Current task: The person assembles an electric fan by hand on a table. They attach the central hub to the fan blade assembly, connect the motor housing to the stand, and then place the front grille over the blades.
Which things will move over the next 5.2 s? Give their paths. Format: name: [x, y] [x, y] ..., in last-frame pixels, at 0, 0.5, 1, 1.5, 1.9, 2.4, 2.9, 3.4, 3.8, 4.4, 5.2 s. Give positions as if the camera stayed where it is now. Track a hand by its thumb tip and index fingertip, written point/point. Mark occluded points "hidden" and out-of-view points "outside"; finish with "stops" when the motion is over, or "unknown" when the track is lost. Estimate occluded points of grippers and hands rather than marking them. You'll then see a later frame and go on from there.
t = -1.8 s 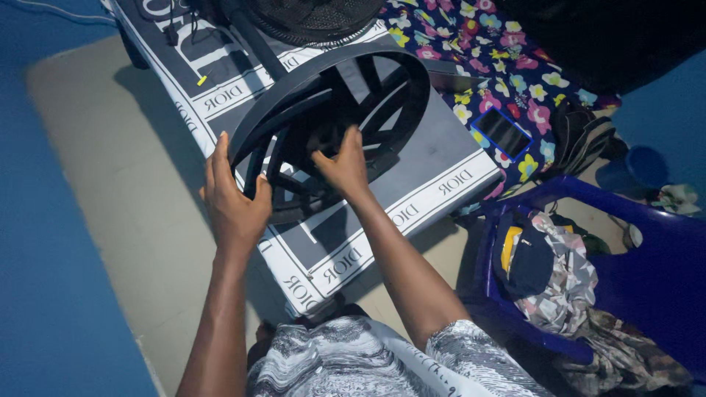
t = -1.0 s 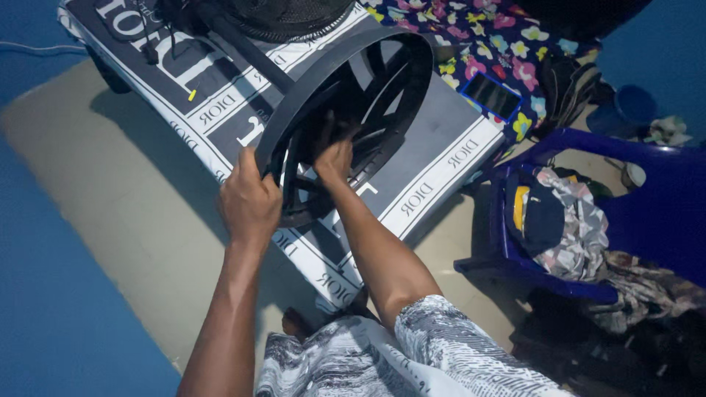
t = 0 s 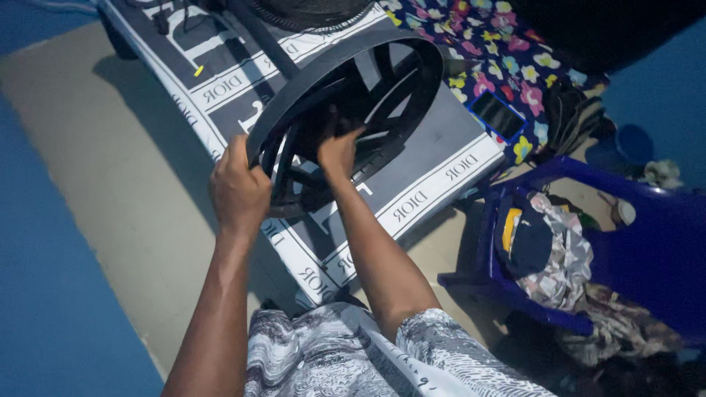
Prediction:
black fan stand with round base and motor: [276, 57] [278, 52] [281, 48] [281, 48] [281, 48] [281, 48] [281, 48] [281, 48] [281, 48] [302, 38] [304, 44]
left hand: [251, 165]/[252, 140] [257, 171]/[241, 138] [223, 191]/[206, 154] [199, 183]/[189, 146] [209, 126]/[211, 92] [198, 44]/[204, 17] [191, 22]/outside [206, 21]/[219, 1] [268, 20]/[285, 4] [321, 61]/[338, 54] [326, 56]/[328, 56]
right hand: [333, 123]/[364, 130] [318, 144]/[343, 134] [288, 159]/[301, 152] [263, 151]/[275, 146] [279, 113]/[284, 117] [268, 58]/[267, 66] [256, 44]/[261, 45] [181, 11]/[190, 3] [240, 18]/[264, 9] [298, 33]/[323, 30] [304, 45]/[324, 38]

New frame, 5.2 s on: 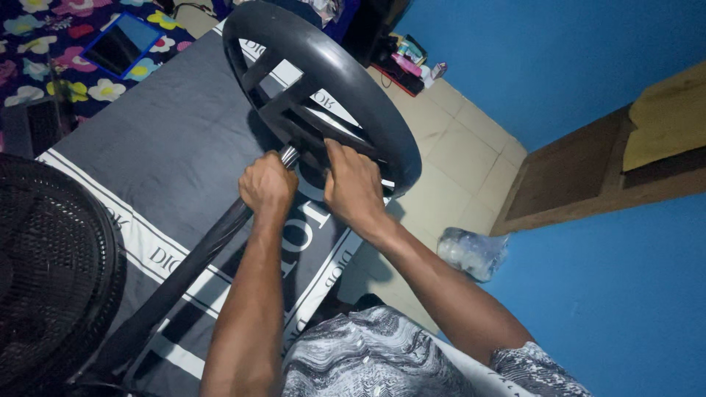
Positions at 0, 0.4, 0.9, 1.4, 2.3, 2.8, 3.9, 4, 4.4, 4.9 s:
black fan stand with round base and motor: [240, 212] [241, 212] [242, 212] [239, 218] [242, 228] [242, 228] [232, 245] [233, 246] [237, 248] [245, 233]
left hand: [283, 168]/[278, 166] [286, 169]/[278, 167] [287, 172]/[279, 166] [296, 181]/[272, 165] [287, 281]/[248, 271] [239, 372]/[202, 379] [113, 360]/[149, 335] [116, 356]/[148, 339] [125, 361]/[149, 347] [148, 342]/[169, 332]
right hand: [334, 168]/[329, 138] [335, 170]/[329, 142] [331, 168]/[332, 141] [328, 190]/[323, 148] [343, 235]/[331, 197] [303, 302]/[289, 261] [260, 218]/[270, 216] [261, 217]/[269, 218] [259, 219]/[268, 223] [266, 201]/[271, 204]

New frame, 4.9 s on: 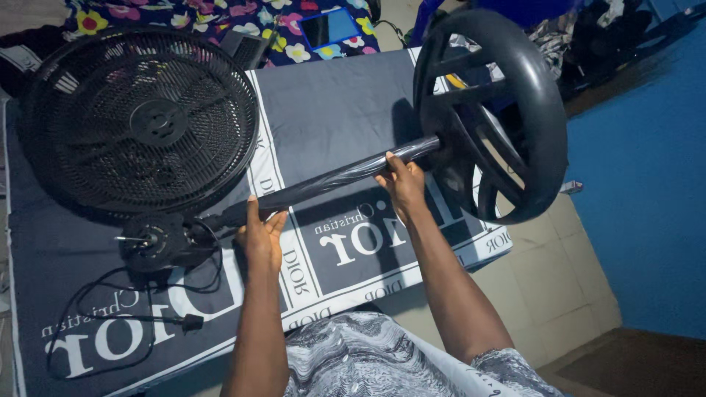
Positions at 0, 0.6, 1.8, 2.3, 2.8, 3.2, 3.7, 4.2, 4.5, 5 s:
black fan stand with round base and motor: [351, 174] [350, 173] [351, 160] stops
black power cord with plug: [110, 320] [110, 320] [110, 320] [110, 320] [110, 320] [110, 320] [110, 320] [110, 320] [110, 320] [126, 309]
left hand: [252, 201]/[263, 206] [253, 200]/[269, 208] [288, 217]/[276, 215] [290, 241]/[277, 235] [318, 282]/[296, 268] [303, 320]/[280, 304] [206, 383]/[180, 366] outside/[133, 383] [145, 377]/[123, 365] [145, 337]/[146, 338]
right hand: [390, 154]/[389, 160] [390, 152]/[388, 160] [393, 196]/[387, 199] [400, 220]/[394, 222] [415, 242]/[405, 237] [393, 268]/[384, 262] [336, 314]/[331, 302] [284, 330]/[283, 320] [253, 315]/[254, 305] [227, 290]/[225, 283]

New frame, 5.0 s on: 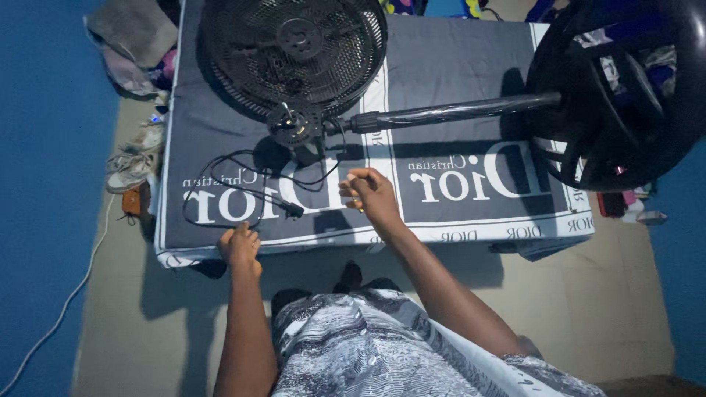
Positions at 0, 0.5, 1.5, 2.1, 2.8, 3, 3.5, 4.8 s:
black power cord with plug: [237, 193] [253, 173] [246, 151] [373, 183] [510, 144] [501, 113] [541, 100] [550, 108]
left hand: [246, 222]/[243, 225] [247, 203]/[238, 205] [235, 127]/[232, 128] [382, 223]/[371, 198] [409, 189]/[406, 183] [403, 214]/[386, 210] [426, 194]/[418, 191] [471, 190]/[465, 181]
right hand: [353, 178]/[349, 176] [308, 199]/[313, 197] [292, 171]/[286, 151] [410, 176]/[406, 167] [528, 148]/[516, 130] [556, 120]/[548, 106] [602, 113]/[599, 103] [609, 105]/[614, 106]

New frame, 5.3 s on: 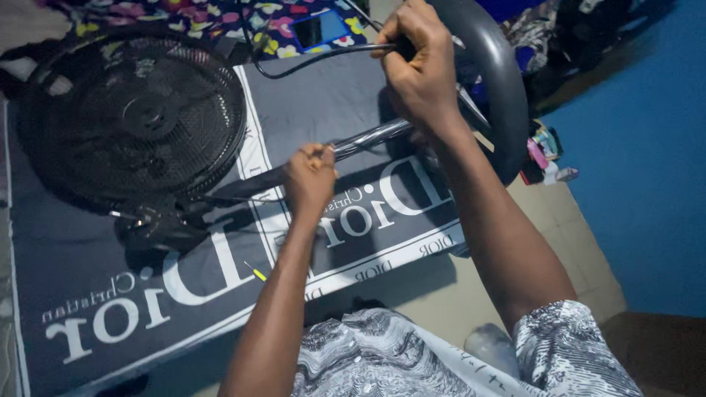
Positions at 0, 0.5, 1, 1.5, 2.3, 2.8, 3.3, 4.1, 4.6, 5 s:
black power cord with plug: [336, 53] [316, 39] [313, 67] [309, 80] [320, 83] stops
left hand: [332, 145]/[327, 150] [294, 67]/[288, 63] [313, 103]/[302, 91] [314, 121]/[303, 117] [273, 114]/[268, 103] [269, 124]/[266, 114] [275, 134]/[271, 124] [284, 158]/[276, 135] [271, 190]/[250, 158] [285, 223]/[254, 192]
right hand: [394, 50]/[388, 47] [345, 38]/[329, 23] [334, 59]/[324, 54] [324, 85]/[327, 68] [321, 107]/[323, 117] [320, 162]/[318, 163] [322, 129]/[310, 130] [347, 145]/[347, 139] [345, 158]/[348, 142] [354, 182]/[357, 160]

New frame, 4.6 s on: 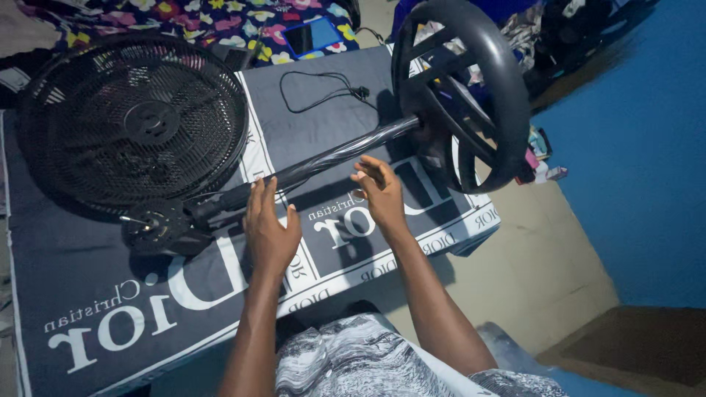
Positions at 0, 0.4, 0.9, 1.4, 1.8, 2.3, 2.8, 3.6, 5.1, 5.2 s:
left hand: [292, 208]/[271, 177] [308, 240]/[278, 211] [307, 300]/[272, 275] [218, 356]/[179, 331] [155, 384]/[114, 359] [152, 360]/[115, 334] [181, 293]/[145, 270] [132, 255]/[111, 247] [122, 253]/[96, 233] [126, 250]/[95, 228]
right hand: [361, 175]/[362, 159] [370, 198]/[372, 177] [380, 230]/[379, 206] [331, 274]/[333, 245] [280, 305]/[287, 274] [257, 295]/[260, 266] [257, 239]/[257, 218] [242, 215]/[244, 199] [227, 228]/[232, 214] [226, 226]/[233, 213]

